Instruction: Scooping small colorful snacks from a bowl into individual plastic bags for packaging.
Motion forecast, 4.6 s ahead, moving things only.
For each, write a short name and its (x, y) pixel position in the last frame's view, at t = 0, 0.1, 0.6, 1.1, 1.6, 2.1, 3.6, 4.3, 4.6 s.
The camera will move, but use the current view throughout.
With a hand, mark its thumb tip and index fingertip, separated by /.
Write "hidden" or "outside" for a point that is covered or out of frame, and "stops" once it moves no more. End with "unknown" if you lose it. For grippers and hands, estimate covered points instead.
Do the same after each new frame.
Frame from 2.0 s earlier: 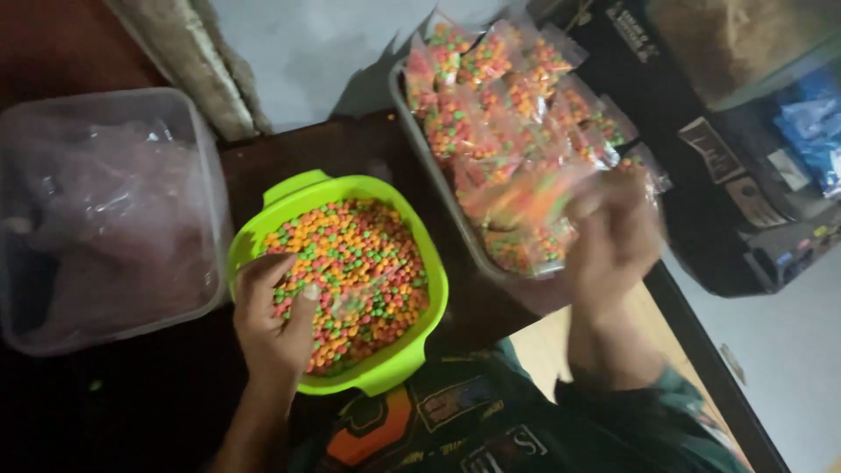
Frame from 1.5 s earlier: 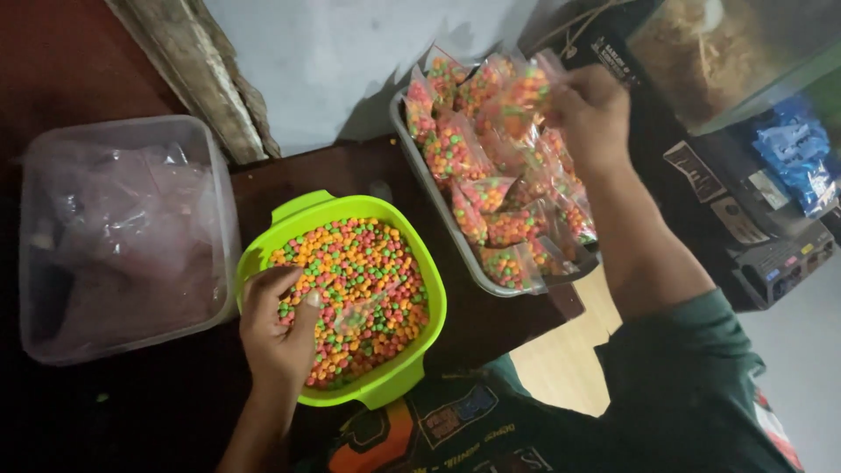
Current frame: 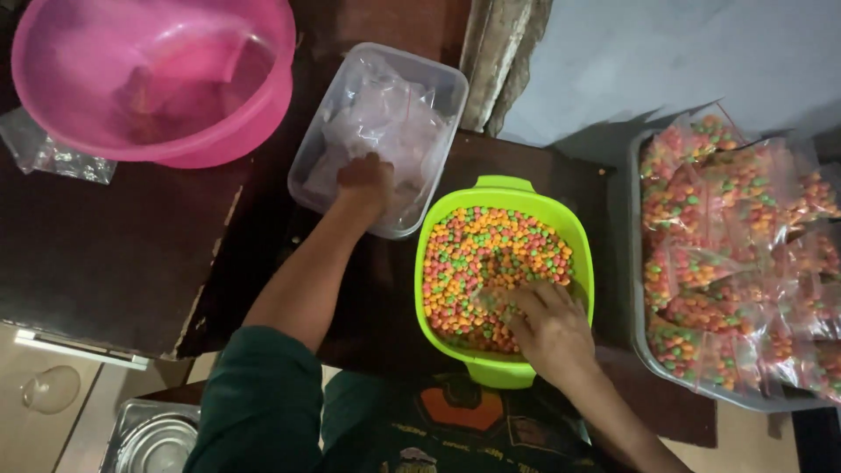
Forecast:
small clear zip bag: hidden hidden hidden (379, 146) (378, 157) (514, 300) (520, 300) (525, 303) (518, 317)
left hand: (387, 191)/(382, 179) (383, 185)/(384, 179) (394, 183)/(387, 176) (392, 163)/(381, 155) (365, 148)/(366, 135) (537, 312)/(523, 282) (518, 292)/(509, 292) (527, 287)/(534, 281) (510, 305)/(543, 281)
right hand: (511, 316)/(507, 298) (512, 316)/(508, 300) (512, 315)/(509, 299) (512, 315)/(507, 298) (512, 315)/(510, 301) (528, 309)/(540, 264) (538, 301)/(528, 292) (515, 314)/(510, 305) (500, 335)/(503, 328)

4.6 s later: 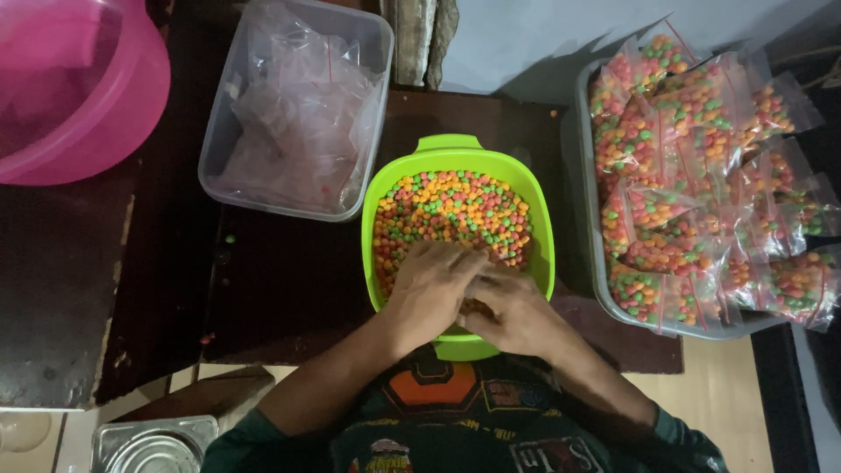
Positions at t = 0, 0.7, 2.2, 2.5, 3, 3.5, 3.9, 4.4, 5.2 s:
small clear zip bag: (473, 289) (455, 262) (410, 228) (411, 231) (415, 232) (415, 233) (426, 233) (430, 233) (442, 250)
clear plastic spoon: hidden hidden (457, 293) (439, 296) (494, 275) (472, 268) (468, 244) (469, 255) (451, 239)
left hand: (464, 276)/(494, 248) (453, 266)/(456, 242) (442, 237)/(423, 203) (441, 237)/(423, 206) (438, 239)/(420, 207) (441, 242)/(423, 209) (443, 244)/(431, 216) (440, 245)/(431, 212) (444, 259)/(451, 218)
right hand: (458, 311)/(460, 303) (472, 285)/(468, 256) (490, 283)/(482, 282) (444, 292)/(447, 289) (518, 275)/(513, 268) (499, 262)/(501, 261) (496, 249)/(491, 240) (501, 256)/(492, 252) (477, 234)/(461, 232)

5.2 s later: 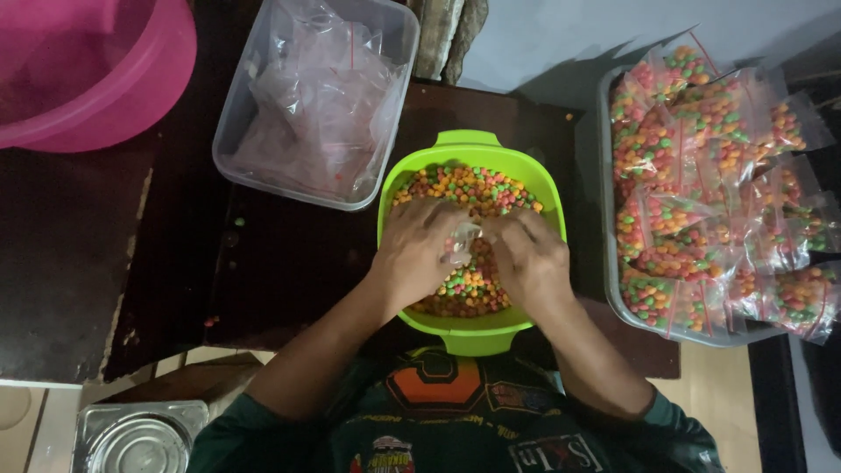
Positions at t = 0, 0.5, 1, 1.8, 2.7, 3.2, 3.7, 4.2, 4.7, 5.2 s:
small clear zip bag: (459, 243) (462, 241) (459, 242) (438, 219) (461, 229) (460, 239) (463, 243) (439, 216) (434, 213) (448, 219)
clear plastic spoon: (470, 233) (473, 232) (470, 242) hidden (498, 233) (469, 242) (474, 234) (483, 226) (479, 245) (489, 237)
left hand: (459, 253)/(470, 212) (476, 260)/(468, 223) (475, 260)/(463, 222) (466, 231)/(449, 189) (457, 230)/(466, 200) (472, 258)/(470, 207) (480, 268)/(474, 225) (464, 228)/(441, 188) (465, 222)/(438, 178) (466, 228)/(450, 193)
right hand: (496, 229)/(481, 226) (503, 224)/(492, 238) (500, 236)/(489, 235) (502, 253)/(499, 255) (528, 231)/(520, 233) (492, 238)/(493, 247) (500, 230)/(489, 234) (519, 231)/(510, 229) (499, 245)/(498, 243) (528, 236)/(515, 233)

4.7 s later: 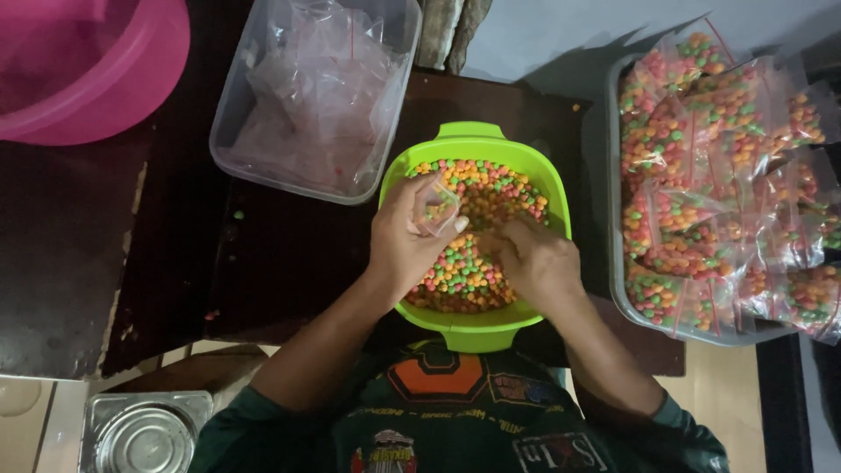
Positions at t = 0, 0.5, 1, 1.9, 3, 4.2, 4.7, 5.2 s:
small clear zip bag: (438, 210) (452, 216) (464, 235) (446, 211) (463, 233) (453, 219) (464, 233) (451, 219)
clear plastic spoon: (484, 242) (493, 234) hidden hidden (473, 233) (508, 231) (475, 226) (515, 210)
left hand: (469, 219)/(441, 173) (470, 224)/(454, 189) (474, 244)/(474, 212) (473, 226)/(455, 184) (482, 244)/(473, 203) (469, 228)/(459, 189) (483, 242)/(468, 210) (476, 239)/(465, 197)
right hand: (503, 242)/(502, 239) (534, 233)/(520, 231) (488, 242)/(475, 240) (495, 259)/(495, 265) (497, 233)/(478, 231) (547, 223)/(539, 217) (512, 234)/(496, 228) (563, 221)/(552, 228)

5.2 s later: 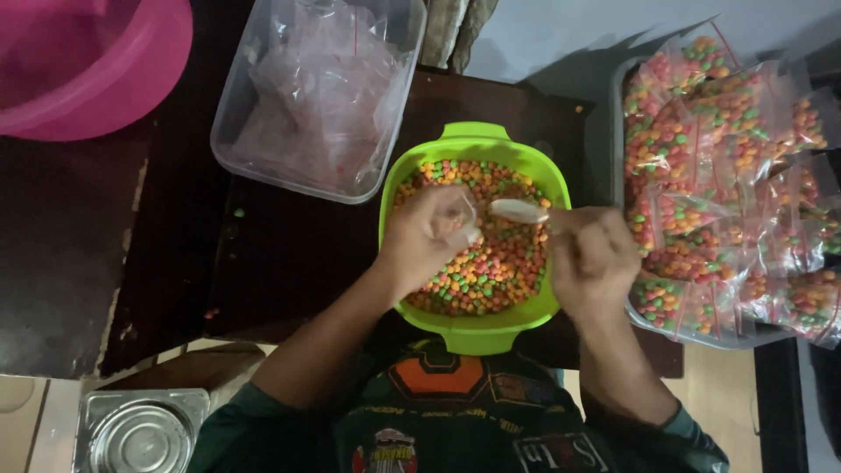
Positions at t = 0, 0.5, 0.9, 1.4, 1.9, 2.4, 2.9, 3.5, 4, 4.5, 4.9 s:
small clear zip bag: (453, 218) (437, 200) (448, 207) (464, 236) (467, 241) (450, 213) (452, 213) (468, 237) (442, 212) (437, 207) (449, 209)
clear plastic spoon: (518, 210) (480, 264) (492, 257) (488, 241) (483, 225) (487, 239) (491, 252) (486, 231) (538, 178) (476, 236) (500, 235)
left hand: (478, 238)/(468, 197) (456, 214)/(445, 178) (470, 225)/(455, 183) (486, 237)/(485, 208) (490, 253)/(482, 211) (475, 226)/(466, 186) (471, 227)/(460, 186) (480, 251)/(478, 202) (466, 230)/(458, 184) (459, 215)/(444, 176) (469, 223)/(454, 183)
right hand: (567, 221)/(555, 229) (491, 267)/(487, 262) (514, 250)/(506, 248) (492, 237)/(473, 238) (525, 232)/(511, 236) (494, 255)/(496, 265) (507, 250)/(505, 248) (513, 225)/(506, 226) (583, 191)/(573, 185) (491, 237)/(491, 237) (534, 233)/(523, 229)

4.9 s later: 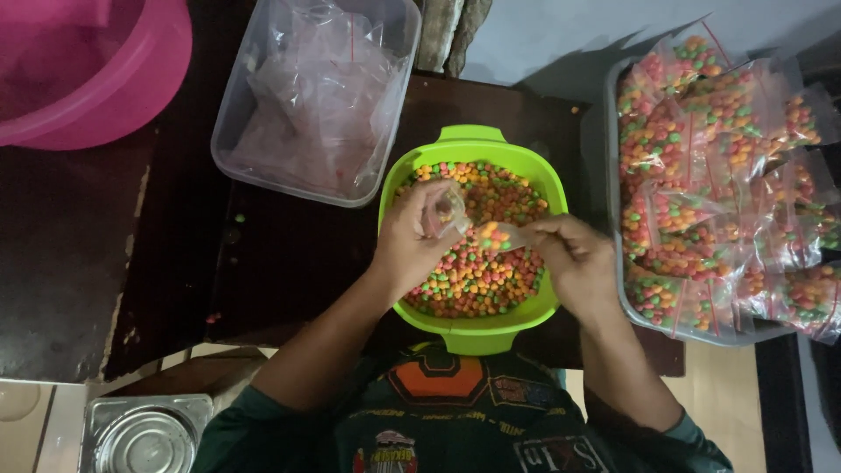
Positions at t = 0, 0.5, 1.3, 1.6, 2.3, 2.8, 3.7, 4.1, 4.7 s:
small clear zip bag: (445, 212) (461, 232) (445, 214) (445, 215) (444, 212) (462, 233) (429, 203) (435, 208) (458, 232)
clear plastic spoon: (497, 236) (496, 227) (502, 227) (496, 237) (481, 260) (498, 228) (483, 256) (477, 268) (491, 226)
left hand: (466, 225)/(450, 185) (479, 246)/(475, 199) (468, 227)/(455, 186) (470, 225)/(457, 187) (468, 225)/(453, 187) (477, 249)/(469, 203) (456, 212)/(446, 181) (461, 221)/(447, 181) (481, 251)/(473, 202)
right hand: (530, 234)/(519, 229) (542, 222)/(525, 214) (539, 233)/(530, 233) (493, 264)/(496, 264) (503, 259)/(502, 255) (537, 223)/(532, 218) (484, 277)/(485, 279) (508, 261)/(500, 257) (534, 224)/(524, 221)

